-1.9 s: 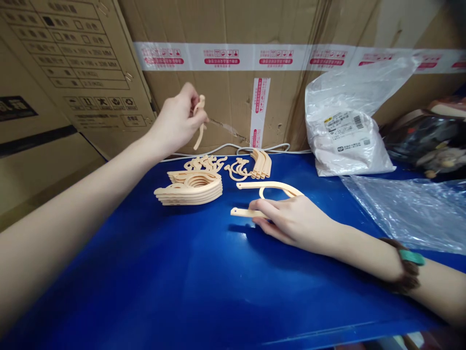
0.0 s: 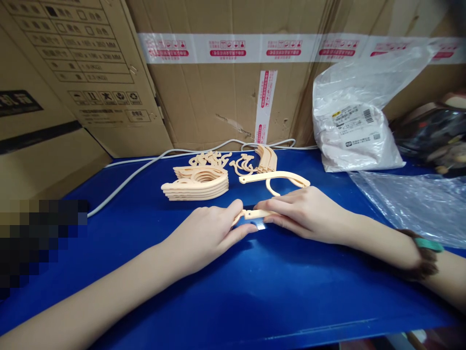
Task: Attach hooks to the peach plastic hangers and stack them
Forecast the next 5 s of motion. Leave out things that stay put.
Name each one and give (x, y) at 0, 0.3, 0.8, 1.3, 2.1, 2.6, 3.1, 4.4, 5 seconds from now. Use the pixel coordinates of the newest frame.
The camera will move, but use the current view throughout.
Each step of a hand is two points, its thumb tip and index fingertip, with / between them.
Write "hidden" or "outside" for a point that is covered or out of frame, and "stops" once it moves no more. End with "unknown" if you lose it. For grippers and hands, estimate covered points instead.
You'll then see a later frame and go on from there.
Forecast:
peach folding plastic hanger: (277, 190) (277, 190) (275, 191) (274, 196) (273, 199) (272, 198) (272, 198) (263, 197) (263, 193)
left hand: (253, 227)/(233, 229) (255, 228)/(232, 230) (252, 222)/(234, 229) (248, 223)/(229, 224) (246, 225)/(231, 228) (245, 225)/(229, 231) (244, 227)/(229, 233) (243, 234)/(232, 242) (238, 225)/(235, 229)
right hand: (268, 220)/(257, 214) (268, 220)/(258, 214) (264, 223)/(254, 217) (262, 225)/(253, 218) (264, 227)/(250, 222) (264, 228)/(249, 221) (264, 227)/(249, 222) (264, 228)/(256, 221) (269, 210)/(262, 199)

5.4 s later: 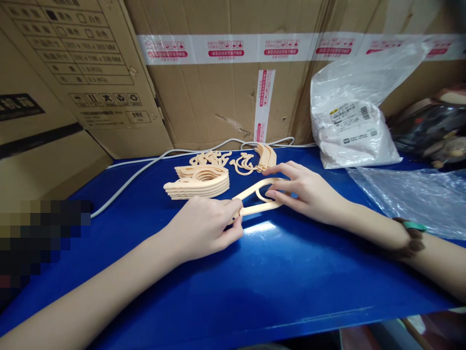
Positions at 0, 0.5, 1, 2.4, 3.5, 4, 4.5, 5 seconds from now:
peach folding plastic hanger: (262, 196) (271, 205) (273, 209) (272, 206) (273, 204) (270, 212) (268, 228) (252, 231)
peach plastic hook clip: hidden (244, 229) (248, 209) (260, 197) hidden hidden (251, 210) (245, 206)
left hand: (236, 218)/(232, 224) (237, 233)/(248, 232) (239, 226)/(258, 222) (250, 224)/(259, 215) (247, 226)/(266, 223) (246, 221)/(262, 226) (242, 214)/(249, 210) (246, 216)/(245, 207)
right hand: (270, 194)/(265, 195) (269, 195)/(266, 200) (271, 191)/(268, 195) (274, 190)/(272, 191) (272, 197)/(265, 194) (268, 211)/(263, 208) (265, 225)/(270, 223) (264, 246)/(255, 228)

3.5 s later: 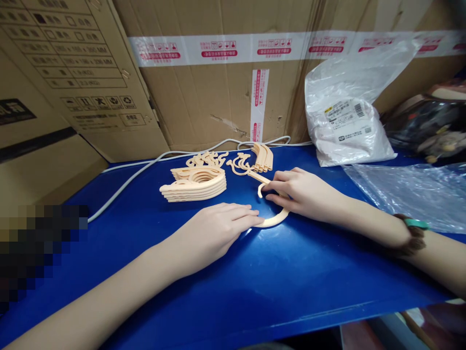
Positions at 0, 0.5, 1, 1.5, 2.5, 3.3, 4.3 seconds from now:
peach folding plastic hanger: (269, 204) (267, 212) (264, 227) (249, 231) (233, 223) (230, 221) (228, 217)
peach plastic hook clip: hidden hidden (248, 211) (242, 207) (245, 207) (242, 202) (242, 202)
left hand: (244, 227)/(263, 223) (242, 222)/(259, 226) (238, 214)/(246, 211) (243, 216)/(242, 208) (234, 211)/(235, 214) (234, 180)/(232, 183) unknown
right hand: (269, 197)/(262, 194) (265, 211)/(260, 208) (261, 225)/(267, 223) (261, 246)/(251, 229) (263, 227)/(256, 225) (263, 228)/(260, 229) (261, 226)/(254, 224)

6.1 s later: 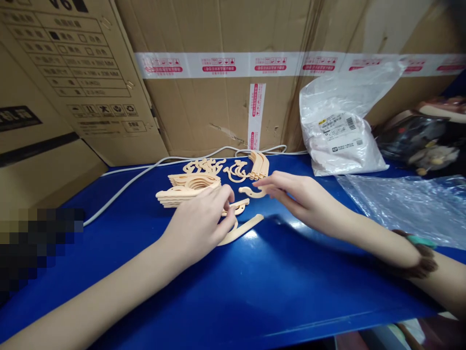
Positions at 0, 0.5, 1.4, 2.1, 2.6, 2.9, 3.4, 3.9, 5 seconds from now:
peach folding plastic hanger: (237, 224) (229, 224) (238, 224) (237, 213) (239, 210) (240, 210) (240, 212) stops
peach plastic hook clip: (253, 192) (259, 221) (258, 198) (265, 204) (265, 206) (265, 208) (273, 212) (274, 215) (273, 219)
left hand: (234, 207)/(231, 208) (221, 213)/(223, 215) (253, 239)/(248, 233) (247, 219)/(242, 225) (248, 220)/(251, 225) (248, 222)/(253, 221) (247, 224)/(253, 222) (247, 226)/(255, 223) (248, 228)/(254, 227)
right hand: (269, 193)/(256, 189) (255, 235)/(256, 227) (263, 203)/(261, 208) (265, 207)/(274, 218) (261, 212)/(269, 219) (264, 214)/(268, 215) (263, 217)/(255, 216) (263, 221)/(255, 217) (265, 224)/(262, 224)

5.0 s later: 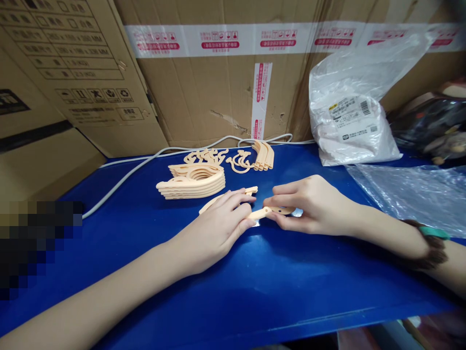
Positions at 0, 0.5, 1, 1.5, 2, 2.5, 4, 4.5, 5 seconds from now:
peach folding plastic hanger: (246, 207) (246, 207) (250, 232) (250, 230) (249, 229) (247, 247) (245, 216) (263, 217) (267, 227)
peach plastic hook clip: hidden hidden hidden hidden hidden hidden (245, 190) (248, 206) (249, 233)
peach plastic hook clip: (280, 210) (284, 212) (292, 226) (292, 221) (291, 215) (257, 236) (257, 207) (261, 196) (249, 212)
left hand: (254, 220)/(260, 219) (254, 220)/(259, 221) (251, 218)/(261, 217) (250, 216)/(256, 209) (250, 215)/(255, 210) (247, 209)/(251, 203) (230, 202)/(250, 202) (238, 212)/(256, 200) (268, 259)/(256, 189)
right hand: (272, 216)/(269, 216) (273, 217)/(269, 217) (278, 229)/(282, 239) (276, 221)/(265, 227) (273, 195)/(273, 193) (256, 262)/(267, 254) (271, 209)/(260, 210) (262, 207)/(259, 194) (266, 203)/(255, 190)

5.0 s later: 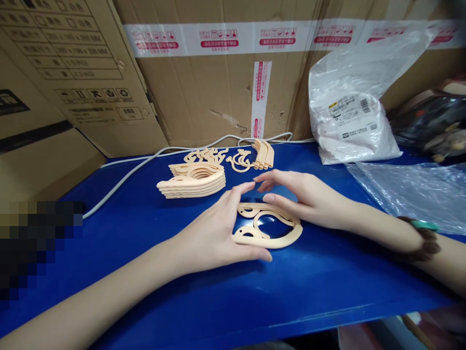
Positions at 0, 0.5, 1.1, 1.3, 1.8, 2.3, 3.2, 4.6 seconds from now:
peach folding plastic hanger: (268, 225) (256, 197) (259, 199) (257, 201) (230, 161) (192, 166) stops
peach plastic hook clip: (250, 231) (241, 206) (240, 211) (240, 213) (207, 172) hidden hidden hidden
peach plastic hook clip: (249, 210) (238, 188) (239, 191) (238, 192) (207, 156) hidden hidden hidden
left hand: (269, 257)/(257, 188) (255, 218)/(251, 175) (253, 221)/(250, 178) (252, 225)/(252, 179) (230, 191)/(226, 140) (189, 179)/(191, 151) (192, 183)/(196, 156) (192, 183)/(194, 158)
right hand: (266, 201)/(256, 188) (266, 187)/(273, 198) (264, 188)/(265, 197) (265, 190)/(268, 199) (280, 168)/(266, 184) (263, 224)/(249, 207) stops

